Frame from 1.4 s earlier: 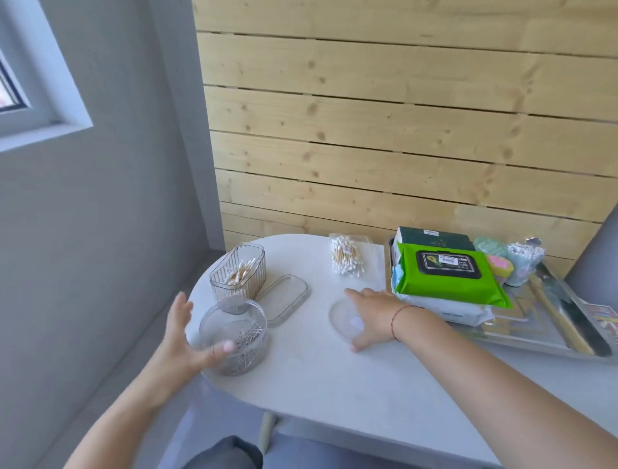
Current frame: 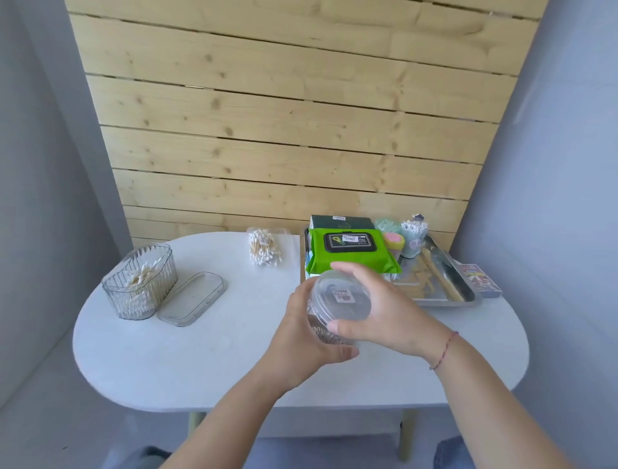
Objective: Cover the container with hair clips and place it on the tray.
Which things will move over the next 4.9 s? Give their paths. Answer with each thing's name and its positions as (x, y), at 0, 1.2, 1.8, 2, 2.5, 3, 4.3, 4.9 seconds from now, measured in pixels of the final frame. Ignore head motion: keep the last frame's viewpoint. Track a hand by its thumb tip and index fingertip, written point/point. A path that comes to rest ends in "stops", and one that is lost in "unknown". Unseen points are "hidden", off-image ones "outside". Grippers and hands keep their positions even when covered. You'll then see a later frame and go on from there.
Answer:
round clear jar of hair clips: (331, 319) (323, 314) (324, 317) (328, 314) (337, 307) (344, 346) (423, 272) (421, 273)
round clear lid: (342, 296) (333, 279) (330, 283) (335, 275) (343, 273) (351, 310) (425, 254) (426, 254)
left hand: (359, 355)/(328, 279) (290, 268)/(341, 272) (296, 273)/(341, 277) (301, 273)/(341, 269) (320, 274)/(351, 269) (335, 299)/(349, 307) (429, 260)/(434, 255) (253, 276)/(262, 262)
right hand: (325, 325)/(328, 260) (318, 306)/(313, 259) (312, 309)/(308, 264) (314, 294)/(319, 254) (345, 299)/(327, 259) (345, 342)/(344, 264) (434, 258)/(436, 265) (329, 257)/(321, 248)

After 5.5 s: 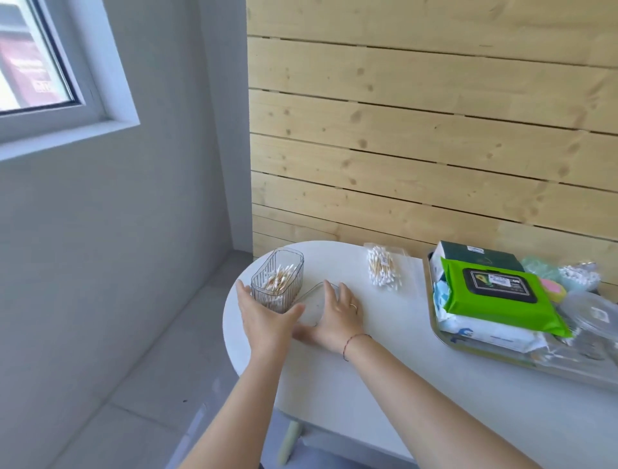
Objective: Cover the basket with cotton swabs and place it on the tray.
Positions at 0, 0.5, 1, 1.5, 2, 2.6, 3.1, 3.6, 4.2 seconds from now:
clear ribbed basket of cotton swabs: (277, 280) (345, 313) (444, 375) (452, 395) (452, 395) (452, 395) (452, 395) (431, 390) (428, 383)
oblong clear lid: (311, 304) (389, 337) (517, 363) (487, 322) (438, 343) (431, 348) (424, 350) (421, 356) (419, 354)
left hand: (303, 302)/(242, 275) (348, 342)/(329, 310) (464, 413)/(419, 300) (491, 374)/(462, 290) (459, 379)/(415, 313) (443, 381)/(409, 317) (438, 388)/(394, 315) (415, 393)/(416, 343) (414, 404)/(411, 344)
right hand: (286, 324)/(326, 277) (369, 367)/(394, 304) (519, 388)/(513, 322) (560, 311)/(468, 321) (474, 337)/(461, 323) (464, 337)/(455, 324) (454, 337)/(436, 318) (430, 356)/(416, 327) (437, 353)/(434, 318)

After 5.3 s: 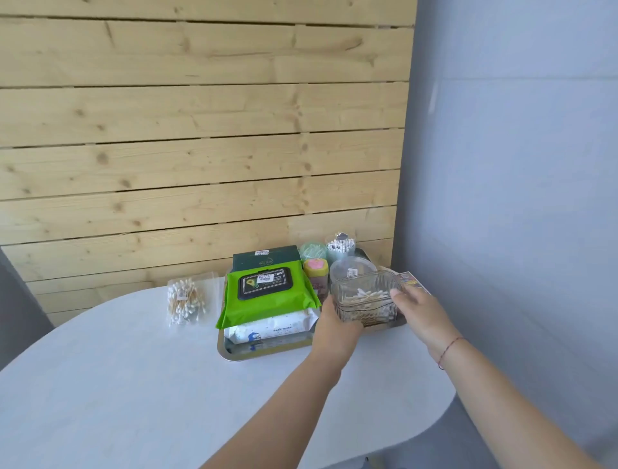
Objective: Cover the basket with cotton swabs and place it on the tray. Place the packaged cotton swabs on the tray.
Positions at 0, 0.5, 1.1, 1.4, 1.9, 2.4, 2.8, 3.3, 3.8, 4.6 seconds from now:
plastic bag of cotton swabs: (187, 300) (187, 300) (187, 300) (185, 297) (161, 346) (211, 352) (243, 368) (251, 391) (251, 382) (257, 381)
left hand: (358, 325)/(358, 295) (361, 325)/(358, 297) (154, 329)/(162, 314) (155, 315)/(149, 322) (163, 312)/(156, 326) (174, 343)/(182, 337) (208, 358)/(225, 348) (238, 386)/(240, 379) (245, 380)/(253, 374) (231, 380)/(245, 367)
right hand: (391, 288)/(381, 290) (390, 288)/(383, 295) (173, 304)/(178, 288) (184, 291)/(201, 277) (163, 329)/(157, 323) (226, 341)/(245, 315) (267, 348)/(256, 340) (267, 378)/(263, 363) (259, 357)/(259, 359) (271, 364)/(259, 363)

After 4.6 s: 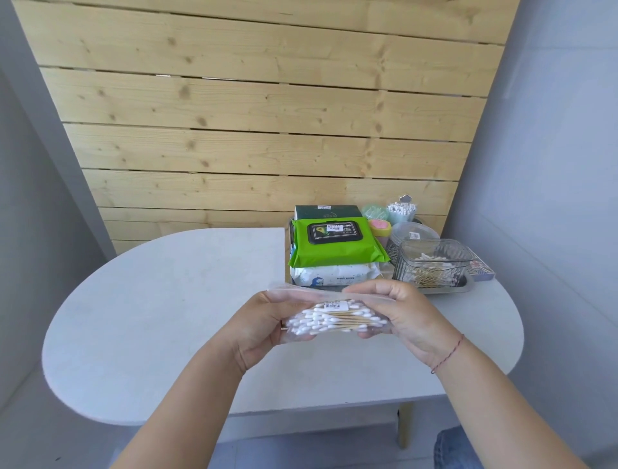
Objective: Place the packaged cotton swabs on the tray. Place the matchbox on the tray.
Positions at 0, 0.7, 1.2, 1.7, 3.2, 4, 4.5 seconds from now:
plastic bag of cotton swabs: (334, 314) (345, 320) (353, 300) (328, 279) (335, 282) stops
colorful matchbox: (478, 265) (478, 265) (478, 265) (478, 265) (464, 261) (465, 224) (397, 260)
left hand: (314, 308)/(325, 300) (326, 297)/(329, 296) (343, 307)/(339, 289) (309, 292)/(311, 282) (425, 316)/(442, 309) (372, 348)/(385, 333) (360, 346)/(371, 324)
right hand: (353, 300)/(344, 296) (356, 321)/(352, 301) (371, 301)/(365, 289) (349, 288)/(341, 278) (471, 284)/(464, 238) (452, 256)/(467, 193) (395, 286)/(391, 233)

